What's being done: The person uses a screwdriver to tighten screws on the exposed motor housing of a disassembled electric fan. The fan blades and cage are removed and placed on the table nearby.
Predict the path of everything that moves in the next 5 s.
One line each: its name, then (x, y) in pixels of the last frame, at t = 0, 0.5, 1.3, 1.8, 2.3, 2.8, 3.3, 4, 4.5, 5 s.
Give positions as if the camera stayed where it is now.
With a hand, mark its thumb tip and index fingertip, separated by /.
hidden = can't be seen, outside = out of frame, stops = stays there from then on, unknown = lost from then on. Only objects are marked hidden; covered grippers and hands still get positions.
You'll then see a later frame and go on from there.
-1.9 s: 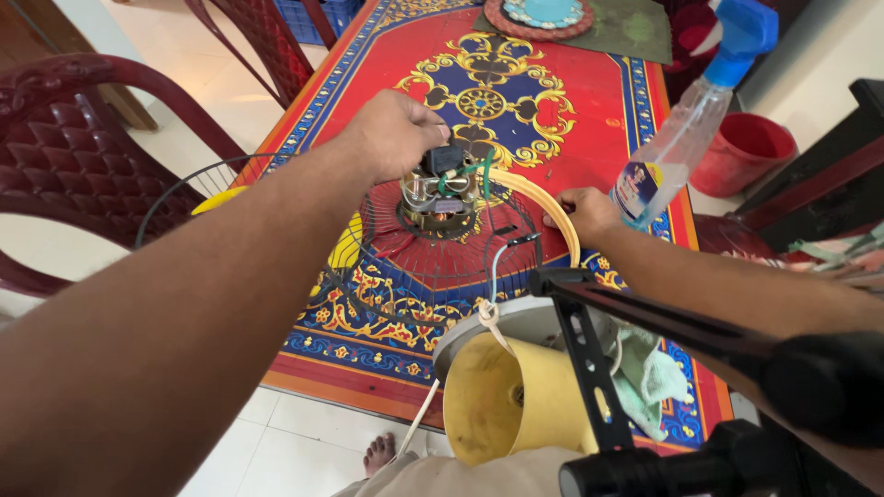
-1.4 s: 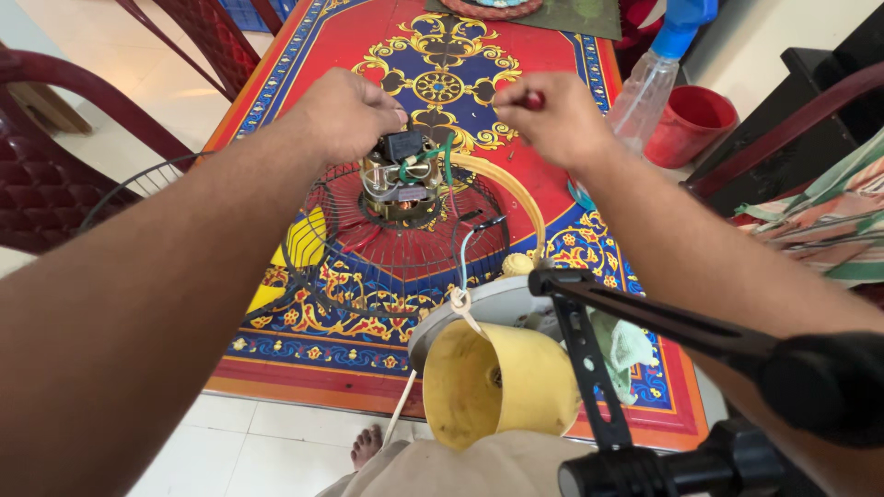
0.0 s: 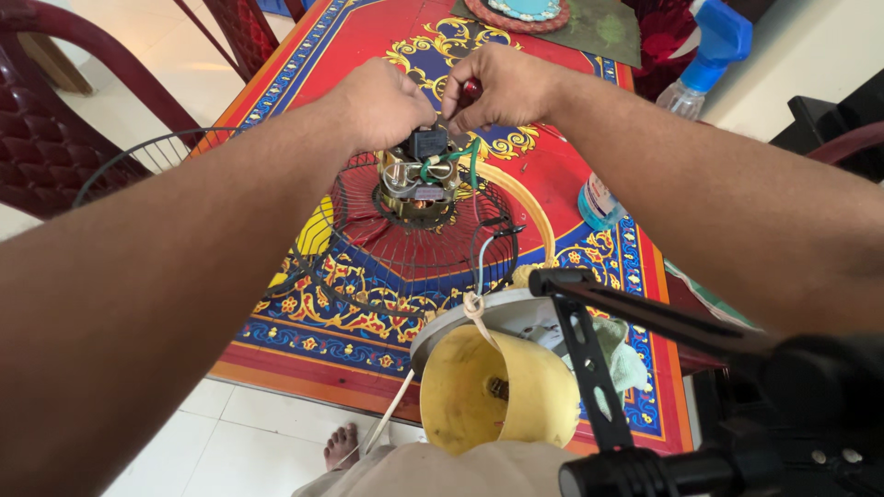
red and clear tester screwdriver: (472, 90) (471, 94) (473, 97) (473, 94) (469, 95) (467, 96) (491, 104) (524, 115) (482, 56) (474, 60)
left hand: (427, 121)/(419, 127) (428, 120)/(428, 118) (428, 113)/(430, 111) (428, 112)/(427, 111) (428, 110)/(424, 108) (431, 110)/(429, 111) (437, 111)/(431, 119) (433, 113)/(428, 118) (429, 122)/(439, 124) (432, 117)/(436, 126)
right hand: (455, 131)/(452, 120) (452, 134)/(444, 127) (450, 128)/(445, 124) (448, 128)/(447, 127) (446, 127)/(448, 127) (448, 130)/(449, 127) (450, 126)/(457, 128) (476, 76)/(474, 68) outside outside

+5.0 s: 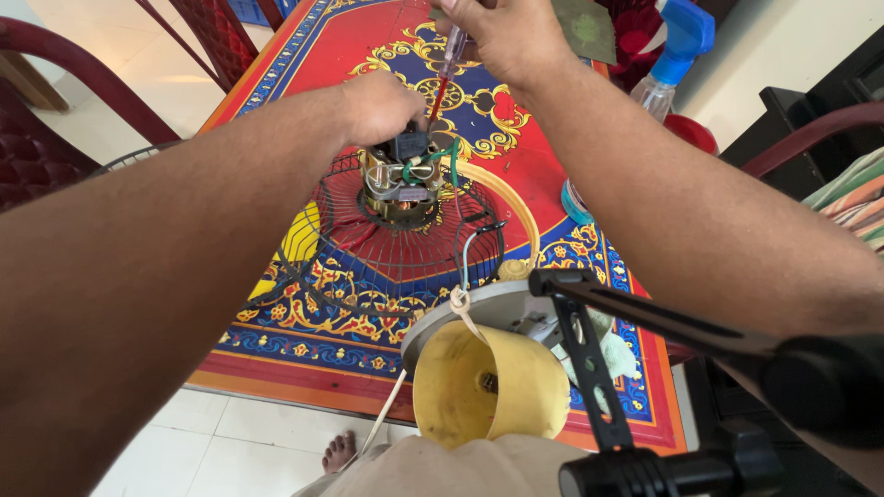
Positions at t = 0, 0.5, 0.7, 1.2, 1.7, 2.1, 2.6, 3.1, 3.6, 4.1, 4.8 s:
red and clear tester screwdriver: (449, 66) (447, 68) (445, 69) (436, 70) (435, 68) (432, 55) (431, 45) (431, 40) (432, 44) stops
left hand: (411, 124)/(416, 133) (414, 115)/(416, 137) (413, 122)/(414, 136) (412, 125)/(414, 135) (436, 100)/(432, 106) (430, 98)/(428, 100) (429, 97)/(423, 95) (432, 95)/(423, 100) (436, 99)/(424, 95) (436, 105)/(426, 99) (436, 94)/(425, 95)
right hand: outside outside/(442, 3) (437, 1)/(438, 9) (434, 1)/(434, 17) (434, 2)/(449, 8) (436, 6)/outside (435, 10)/outside (428, 1)/outside outside outside outside

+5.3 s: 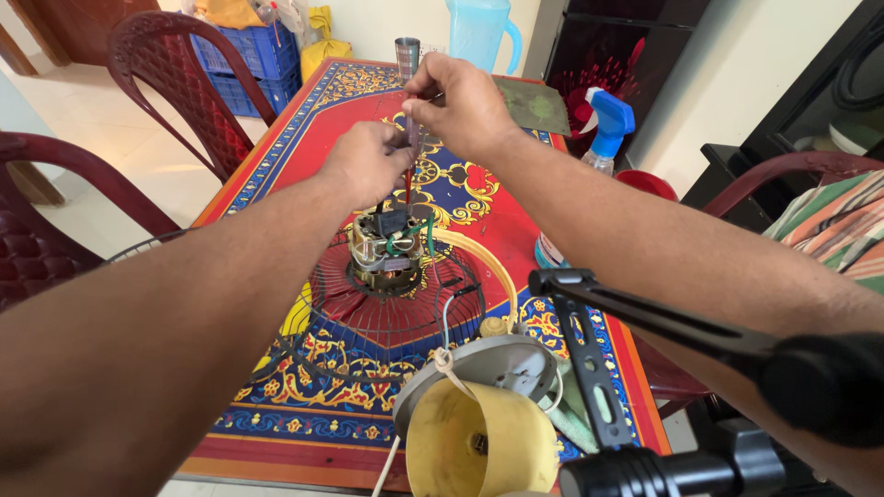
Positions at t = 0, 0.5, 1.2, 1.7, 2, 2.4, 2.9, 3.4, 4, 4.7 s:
left hand: (416, 156)/(410, 155) (418, 144)/(406, 146) (422, 142)/(415, 142) (428, 150)/(415, 150) (421, 146)/(411, 140) (422, 146)/(408, 148) (426, 153)/(415, 148) (426, 154)/(413, 149) (421, 163)/(404, 160) (423, 166)/(401, 172)
right hand: (405, 105)/(419, 95) (399, 114)/(413, 96) (408, 111)/(422, 94) (406, 108)/(412, 89) (405, 114)/(418, 98) (406, 111)/(412, 93) (409, 114)/(422, 99) (409, 113)/(420, 102) (413, 124)/(409, 93) (418, 133)/(414, 93)

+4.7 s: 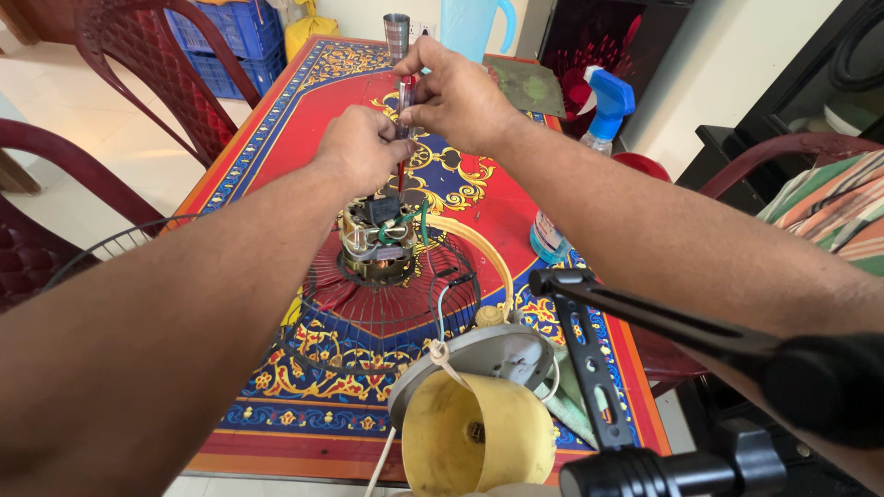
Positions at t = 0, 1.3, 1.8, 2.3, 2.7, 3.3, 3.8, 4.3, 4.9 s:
red and clear tester screwdriver: (403, 133) (398, 135) (396, 129) (396, 132) (395, 131) (395, 136) (403, 123) (351, 148) (349, 144)
left hand: (413, 152)/(390, 159) (404, 155)/(394, 157) (404, 150)/(397, 159) (402, 151)/(391, 166) (401, 151)/(393, 162) (401, 154)/(398, 160) (398, 153)/(397, 153) (347, 185)/(355, 176) (352, 186)/(353, 188)
right hand: (407, 119)/(402, 76) (395, 123)/(401, 76) (399, 108)/(381, 69) (394, 112)/(377, 77) (394, 113)/(379, 77) (392, 115)/(386, 78) (399, 90)/(393, 48) (350, 123)/(319, 84) (356, 121)/(322, 87)

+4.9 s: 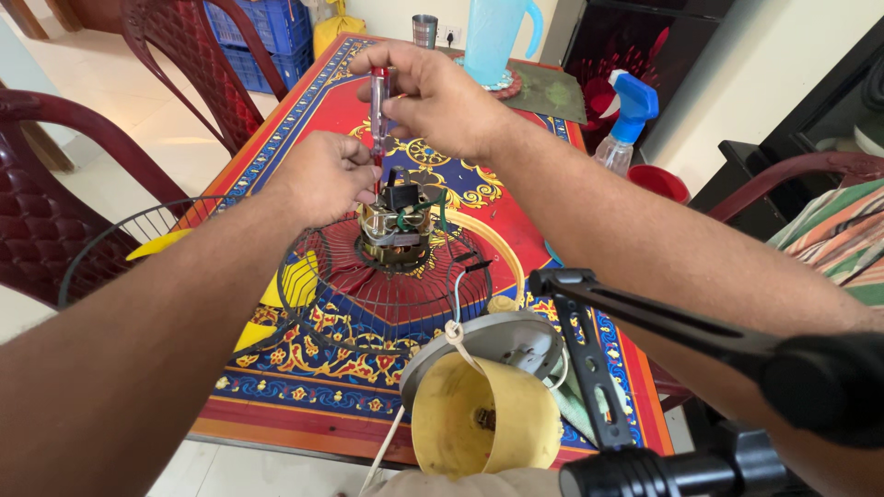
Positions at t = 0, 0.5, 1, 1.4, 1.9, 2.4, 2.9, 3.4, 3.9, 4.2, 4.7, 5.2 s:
left hand: (378, 173)/(377, 176) (378, 186)/(369, 181) (378, 191)/(368, 185) (379, 191)/(368, 188) (371, 198)/(367, 189) (376, 225)/(369, 187) (406, 247)/(373, 197) (410, 245)/(372, 212) (409, 244)/(373, 212) (409, 245)/(374, 209) (410, 246)/(371, 208) (411, 249)/(370, 201)
right hand: (387, 109)/(358, 73) (373, 114)/(348, 74) (375, 115)/(347, 72) (373, 120)/(347, 78) (371, 118)/(352, 81) (386, 127)/(380, 104) (381, 143)/(360, 118) (385, 144)/(371, 117) (380, 141)/(378, 118) (401, 149)/(380, 135) (397, 153)/(381, 139) (391, 153)/(396, 138)

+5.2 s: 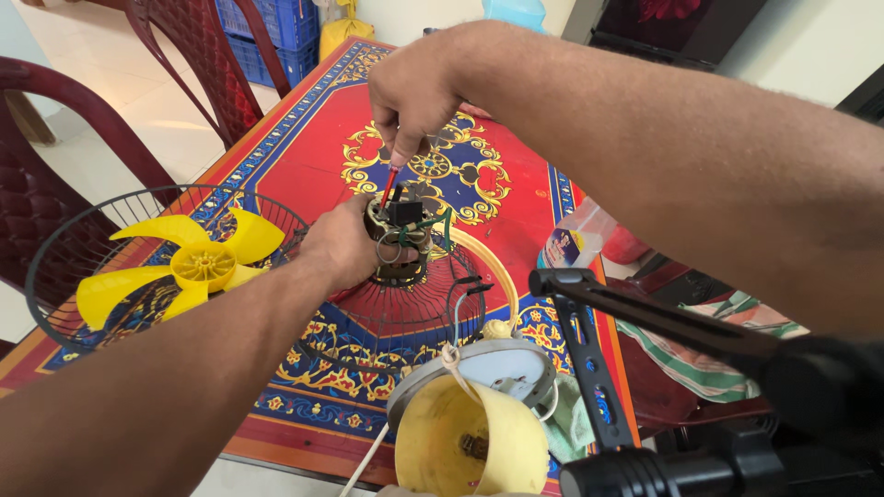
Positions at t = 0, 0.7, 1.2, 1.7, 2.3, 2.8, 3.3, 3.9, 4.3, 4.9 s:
red and clear tester screwdriver: (396, 155) (385, 151) (389, 150) (393, 154) (395, 129) (449, 143) (442, 151) (439, 153) (439, 153) (430, 154)
left hand: (415, 262)/(375, 211) (415, 259)/(375, 210) (415, 258)/(375, 210) (413, 260)/(374, 209) (413, 259)/(380, 213) (394, 214)/(405, 194) (410, 204)/(415, 200) (411, 204)/(417, 202) (410, 204)/(414, 202) (410, 215)/(412, 205)
right hand: (402, 166)/(408, 151) (383, 155)/(397, 136) (399, 164)/(388, 152) (399, 166)/(393, 147) (405, 129)/(405, 112) (464, 147)/(443, 140) (457, 152)/(439, 148) (451, 150)/(436, 146) (453, 145)/(443, 144) (438, 158)/(432, 145)

